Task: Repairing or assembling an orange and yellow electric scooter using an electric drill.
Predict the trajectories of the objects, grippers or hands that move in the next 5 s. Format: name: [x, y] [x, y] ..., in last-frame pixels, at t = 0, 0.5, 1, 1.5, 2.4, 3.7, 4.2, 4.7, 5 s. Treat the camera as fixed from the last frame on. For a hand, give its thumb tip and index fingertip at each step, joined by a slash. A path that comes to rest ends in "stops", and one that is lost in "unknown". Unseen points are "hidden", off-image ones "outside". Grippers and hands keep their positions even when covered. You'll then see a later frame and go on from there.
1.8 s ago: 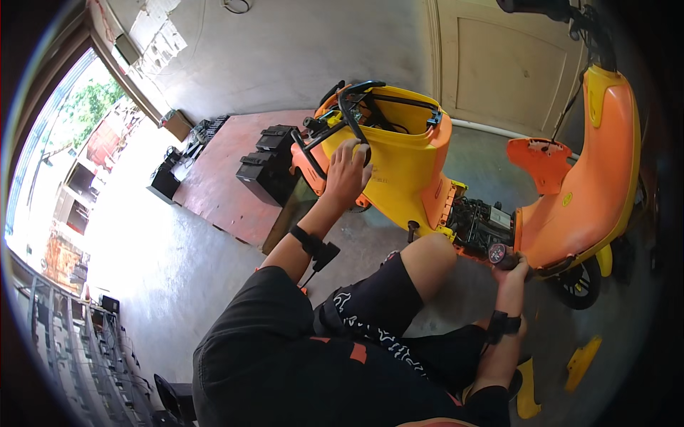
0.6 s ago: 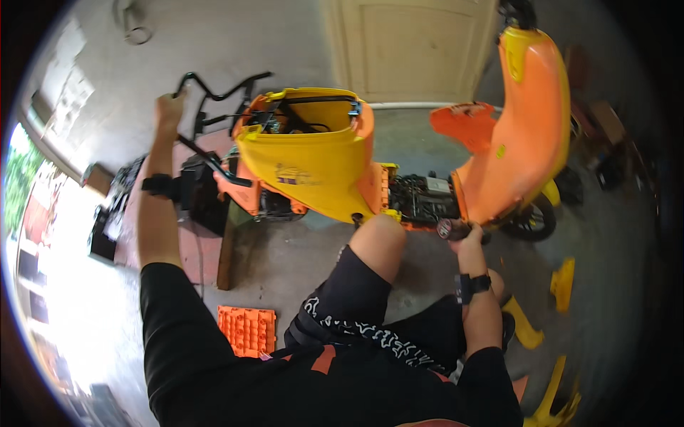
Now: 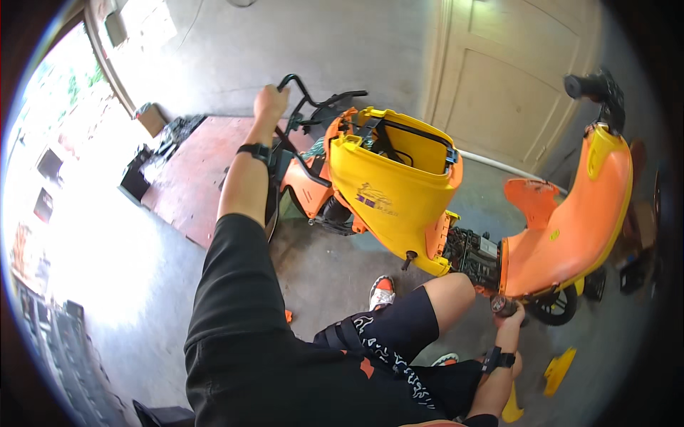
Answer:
cordless electric drill: [504, 306] [504, 307] [504, 311] [499, 311] [501, 321] [501, 330] [501, 334] [495, 338] [494, 336]
black tubular rear rack: [296, 120] [279, 144] [285, 117] [299, 125] [300, 137] [304, 125] [328, 102] hidden hidden
orange plastic tail piece: [342, 126] [342, 126] [342, 126] [342, 126] [342, 126] [328, 131] [339, 123] [336, 131] [334, 133]
left hand: [288, 88]/[275, 95] [254, 129]/[248, 140] [288, 89]/[275, 95] [285, 101]/[276, 107] [310, 133]/[303, 133] [319, 134]/[320, 132] [326, 118]/[327, 117] [321, 121]/[325, 120] [325, 122]/[325, 124]
right hand: [517, 300]/[512, 297] [517, 301]/[513, 299] [519, 302]/[514, 301] [512, 299]/[508, 299] [513, 309]/[503, 310] [515, 318]/[505, 318] [517, 326]/[506, 325] [510, 328]/[502, 328] [509, 324]/[503, 325]

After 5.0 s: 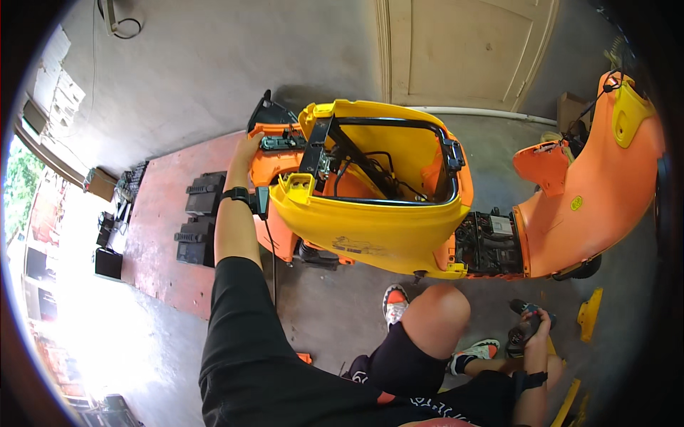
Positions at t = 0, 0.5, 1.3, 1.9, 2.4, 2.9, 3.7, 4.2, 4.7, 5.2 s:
cordless electric drill: [526, 322] [525, 320] [523, 319] [530, 325] [533, 314] [502, 286] [493, 300] [470, 303] [445, 321] [419, 310]
left hand: [262, 134]/[264, 135] [258, 160]/[261, 155] [272, 188]/[271, 181] [299, 228]/[295, 214] [326, 251]/[309, 230] [286, 301]/[289, 285] [332, 397]/[331, 390] [336, 403]/[335, 398] [297, 410]/[297, 405] [306, 391]/[307, 386]
right hand: [540, 308]/[533, 308] [536, 305]/[526, 306] [532, 304]/[524, 304] [543, 311]/[530, 309] [548, 299]/[537, 294] [514, 267]/[503, 268] [498, 282]/[485, 287] [467, 289]/[463, 296] [449, 303]/[443, 309] [420, 293]/[420, 292]

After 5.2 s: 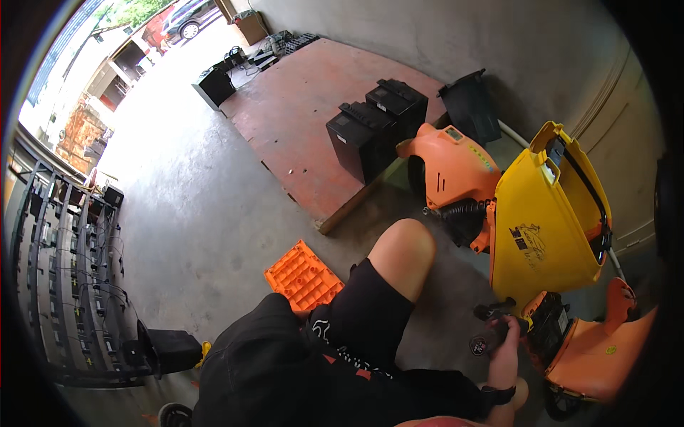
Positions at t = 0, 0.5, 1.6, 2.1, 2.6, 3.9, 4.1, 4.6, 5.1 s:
cordless electric drill: [494, 329] [477, 327] [454, 288] [443, 285] [446, 288] [441, 278] stops
left hand: [320, 323]/[322, 319] [366, 204]/[366, 206] [475, 252]/[474, 252] [469, 260]/[473, 248] [468, 266]/[461, 273] [461, 257]/[456, 263] [459, 256]/[452, 265] [464, 257]/[449, 273] [462, 256]/[445, 268]
right hand: [508, 317]/[505, 316] [493, 306]/[489, 305] [448, 302]/[477, 264] [435, 302]/[469, 264] [440, 305]/[473, 276] [442, 294]/[470, 267] [441, 295]/[470, 267] [439, 293]/[473, 266] [435, 292]/[468, 265]

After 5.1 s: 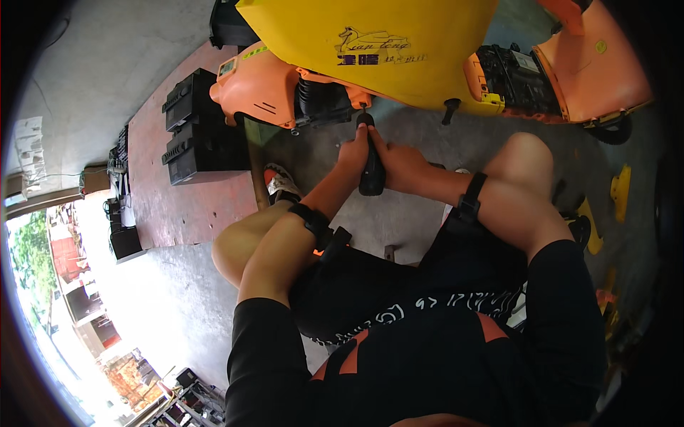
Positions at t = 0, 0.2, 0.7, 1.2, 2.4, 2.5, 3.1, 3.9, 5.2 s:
left hand: [362, 124]/[368, 146] [362, 124]/[368, 146] [362, 126]/[369, 147] [360, 123]/[367, 147] [360, 131]/[369, 138] [360, 131]/[370, 138] [357, 134]/[371, 139] [363, 131]/[375, 138] [361, 99]/[367, 104]
right hand: [378, 178]/[374, 126] [378, 178]/[374, 125] [382, 176]/[373, 128] [381, 178]/[374, 128] [398, 172]/[374, 133] [398, 172]/[374, 133] [398, 171]/[373, 140] [402, 174]/[376, 134] [395, 170]/[373, 139]

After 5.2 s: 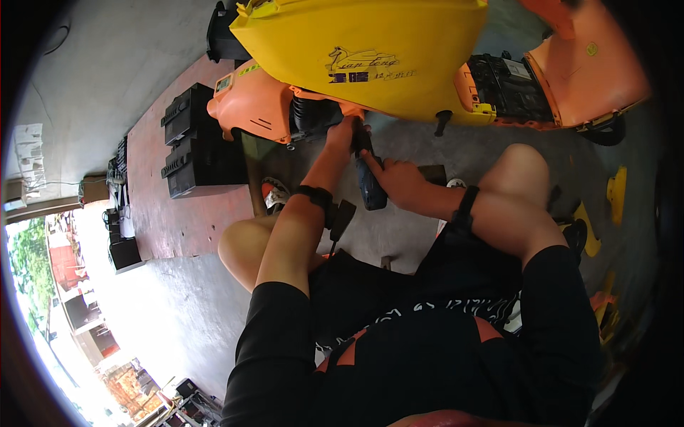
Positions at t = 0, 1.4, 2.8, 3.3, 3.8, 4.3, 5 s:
cordless electric drill: [369, 174] [356, 152] [323, 162] [331, 208] [312, 180] [301, 176] [301, 164]
left hand: [354, 113]/[360, 118] [334, 110]/[338, 121] [328, 124]/[333, 129] [204, 125]/[202, 136] [186, 125]/[188, 120] [190, 107]/[191, 105] [185, 106]/[185, 107]
right hand: [389, 183]/[367, 153] [374, 195]/[364, 183] [346, 209]/[341, 191] [345, 208]/[341, 192] [336, 188]/[320, 159] [322, 190]/[306, 159] [317, 191]/[304, 156]

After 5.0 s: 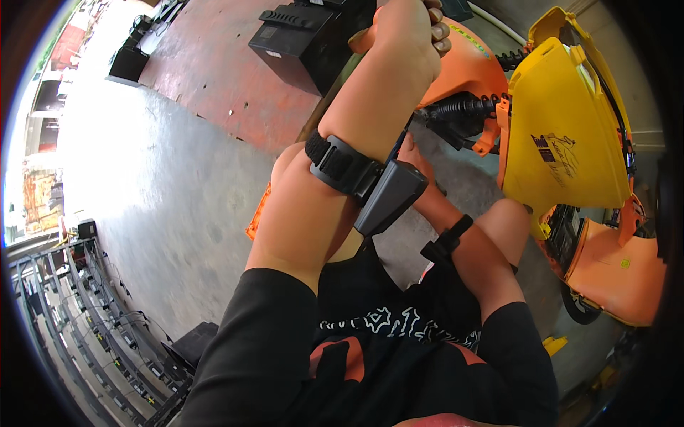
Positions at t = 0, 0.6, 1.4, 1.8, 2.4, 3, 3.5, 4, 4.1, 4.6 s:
cordless electric drill: [403, 133] [400, 133] [396, 132] [395, 134] [395, 130] [526, 168] [570, 218] [553, 189] [561, 194] [548, 187]
left hand: outside/[433, 1] outside outside/[411, 1] [401, 0]/[410, 0] outside outside [571, 98]/[564, 112] [591, 175]/[588, 137] [599, 178]/[597, 120] [586, 152]/[576, 136]
right hand: [395, 167]/[413, 131] [398, 167]/[415, 130] [383, 154]/[406, 132] [383, 156]/[406, 131] [388, 163]/[416, 127] [528, 203]/[503, 140] [582, 240]/[548, 195] [547, 202]/[514, 163] [547, 210]/[520, 171] [540, 207]/[527, 185]

